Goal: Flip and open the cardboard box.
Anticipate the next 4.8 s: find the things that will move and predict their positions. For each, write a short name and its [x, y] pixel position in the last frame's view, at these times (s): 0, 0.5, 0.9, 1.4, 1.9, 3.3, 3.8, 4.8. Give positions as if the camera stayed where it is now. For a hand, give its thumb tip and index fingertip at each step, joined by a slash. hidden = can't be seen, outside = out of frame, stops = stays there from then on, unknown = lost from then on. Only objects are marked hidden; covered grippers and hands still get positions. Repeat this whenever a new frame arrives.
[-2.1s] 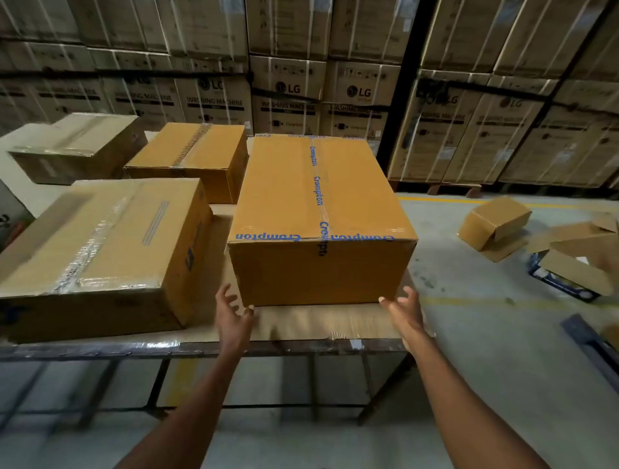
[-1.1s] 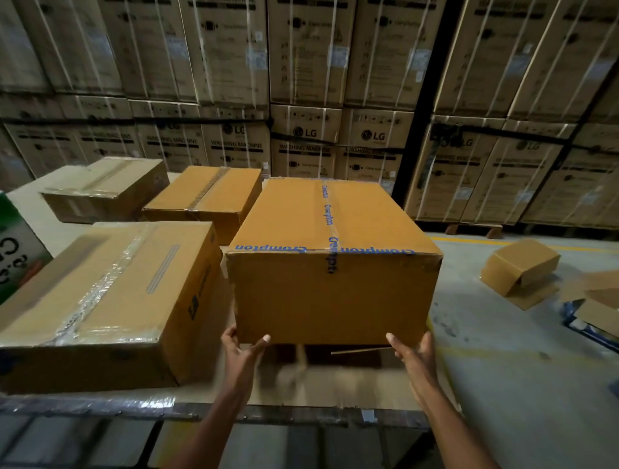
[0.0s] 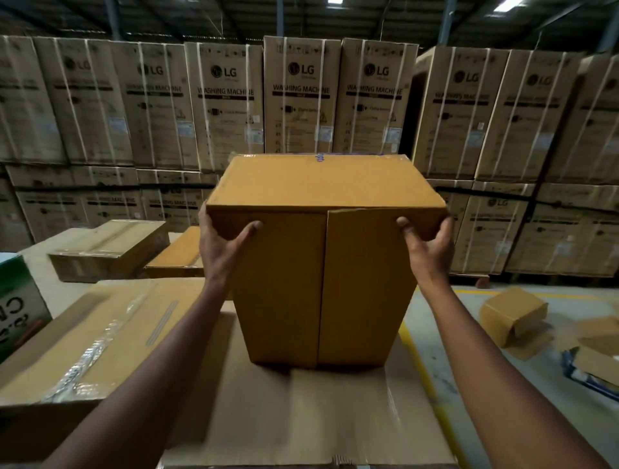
large orange-brown Crompton cardboard box: [324, 259] [326, 271] [325, 271] [322, 276] [321, 275] [326, 343] [359, 357] [366, 359]
left hand: [261, 223]/[214, 199] [273, 224]/[228, 195] [276, 255]/[238, 227] [279, 326]/[246, 311] [266, 301]/[240, 288] [247, 354]/[244, 353] [275, 375]/[268, 374] [282, 375]/[273, 376]
right hand: [401, 216]/[428, 212] [384, 238]/[414, 218] [372, 277]/[398, 259] [365, 319]/[389, 313] [378, 304]/[399, 292] [413, 357]/[419, 355] [458, 376]/[454, 367] [465, 383]/[460, 375]

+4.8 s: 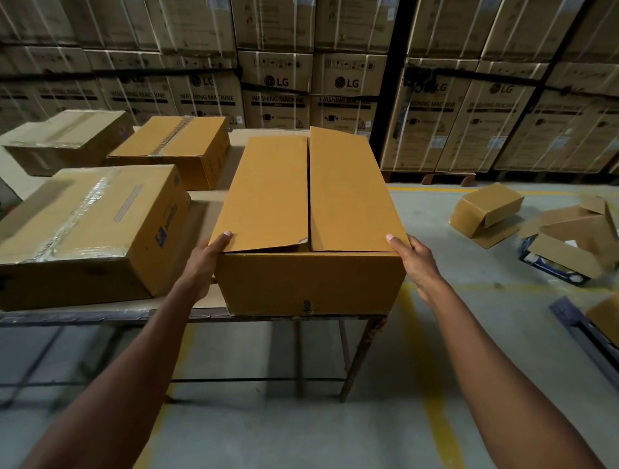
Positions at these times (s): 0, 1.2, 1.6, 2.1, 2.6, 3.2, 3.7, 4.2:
large orange-brown Crompton cardboard box: [309, 222] [306, 219] [305, 218] [310, 212] [322, 205] [315, 215] [324, 216] [311, 207]
left hand: [229, 233]/[226, 237] [237, 216]/[225, 197] [297, 180]/[303, 173] [349, 124]/[353, 121] [445, 171]/[437, 167] [413, 198]/[405, 193] [321, 197]/[319, 189] [259, 134]/[264, 130]
right hand: [389, 235]/[391, 233] [342, 231]/[354, 208] [316, 246]/[322, 211] [362, 201]/[355, 167] [476, 206]/[533, 178] [456, 238]/[478, 230] [321, 156]/[318, 166] [262, 117]/[252, 122]

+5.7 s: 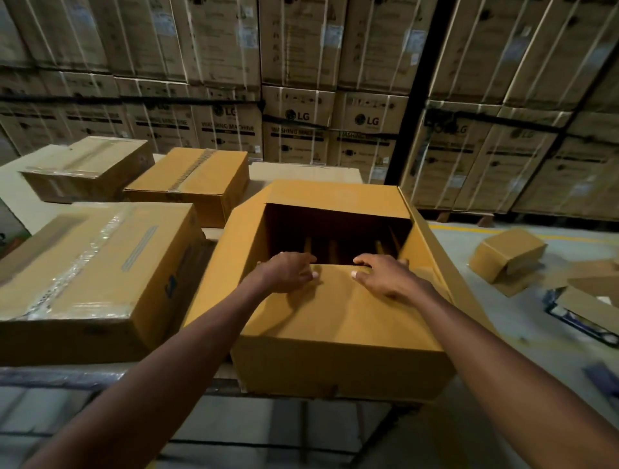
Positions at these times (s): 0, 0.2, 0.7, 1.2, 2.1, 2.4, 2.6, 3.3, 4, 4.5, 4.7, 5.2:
large orange-brown Crompton cardboard box: [337, 285] [340, 287] [352, 307] [349, 356] [342, 322] [345, 304] [345, 304] [334, 276] [327, 255] [326, 264] [328, 265] [340, 291]
left hand: [316, 273]/[314, 259] [310, 262]/[308, 248] [313, 224]/[305, 212] [305, 350]/[274, 385] [353, 361]/[352, 344] [355, 295]/[350, 281] [345, 275]/[342, 255] [326, 207]/[313, 182] [316, 194]/[313, 169] [316, 198]/[311, 180] [317, 196]/[310, 180] [322, 241]/[313, 226]
right hand: [353, 271]/[354, 259] [360, 264]/[357, 254] [387, 224]/[386, 214] [393, 377]/[395, 382] [359, 352]/[352, 340] [365, 297]/[361, 281] [365, 278]/[367, 245] [358, 215]/[366, 189] [353, 197]/[356, 168] [355, 201]/[357, 181] [357, 201]/[363, 179] [369, 247]/[372, 233]

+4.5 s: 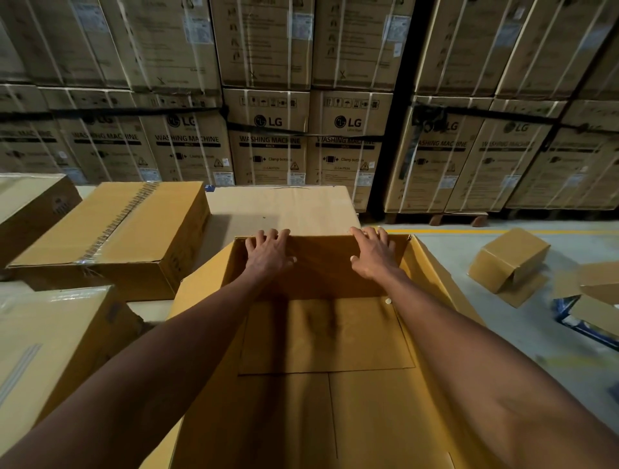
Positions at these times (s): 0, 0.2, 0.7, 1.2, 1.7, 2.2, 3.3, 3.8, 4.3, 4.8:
large orange-brown Crompton cardboard box: [319, 343] [321, 349] [344, 426] stops
tan cardboard box with blue Flipkart logo: [48, 353] [48, 353] [48, 353] [48, 353] [48, 353] [48, 353] [84, 389] [81, 375] [62, 307] [74, 362]
left hand: [297, 260]/[288, 231] [299, 264]/[286, 237] [314, 411]/[294, 363] outside outside outside outside outside outside outside
right hand: [353, 260]/[353, 229] [358, 264]/[363, 230] [399, 396]/[399, 357] outside outside outside outside outside outside outside

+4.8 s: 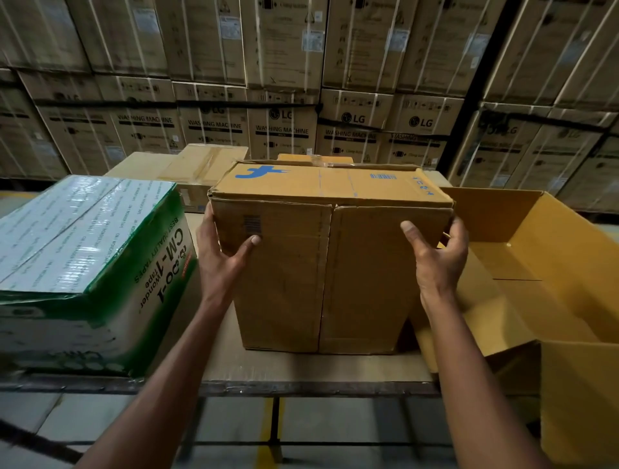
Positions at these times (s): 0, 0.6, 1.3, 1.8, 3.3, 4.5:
tan cardboard box with blue Flipkart logo: [329, 256] [326, 256] [322, 263] [317, 301] [327, 296] [318, 299]
left hand: [259, 235]/[213, 202] [276, 308]/[238, 284] [264, 284]/[243, 274] [260, 302]/[240, 280] [446, 262]/[440, 245] [354, 313]/[343, 310]
right hand: [410, 221]/[440, 210] [374, 301]/[400, 289] [378, 276]/[405, 278] [374, 302]/[395, 292] [456, 304]/[459, 286] [300, 260]/[297, 270]

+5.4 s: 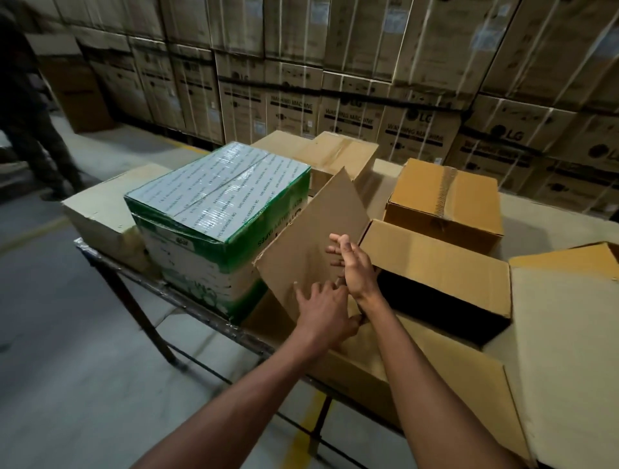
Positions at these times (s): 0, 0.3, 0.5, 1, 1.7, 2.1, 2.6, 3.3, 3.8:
tan cardboard box with blue Flipkart logo: [416, 319] [414, 326] [414, 323] [417, 324] [428, 336] [417, 350] [404, 347] [403, 342] [412, 329]
left hand: [366, 316]/[351, 285] [363, 320]/[347, 297] [394, 320]/[382, 296] [409, 327]/[413, 313] [437, 302]/[442, 299] [420, 378]/[426, 376] [369, 423]/[368, 414] [409, 330]/[410, 313] [412, 278]/[409, 245]
right hand: [344, 237]/[329, 238] [375, 271]/[367, 267] [416, 295]/[412, 294] [447, 334]/[454, 319] [492, 306]/[492, 319] [484, 400]/[479, 373] [412, 440]/[420, 418] [419, 337]/[433, 315] [436, 295]/[456, 264]

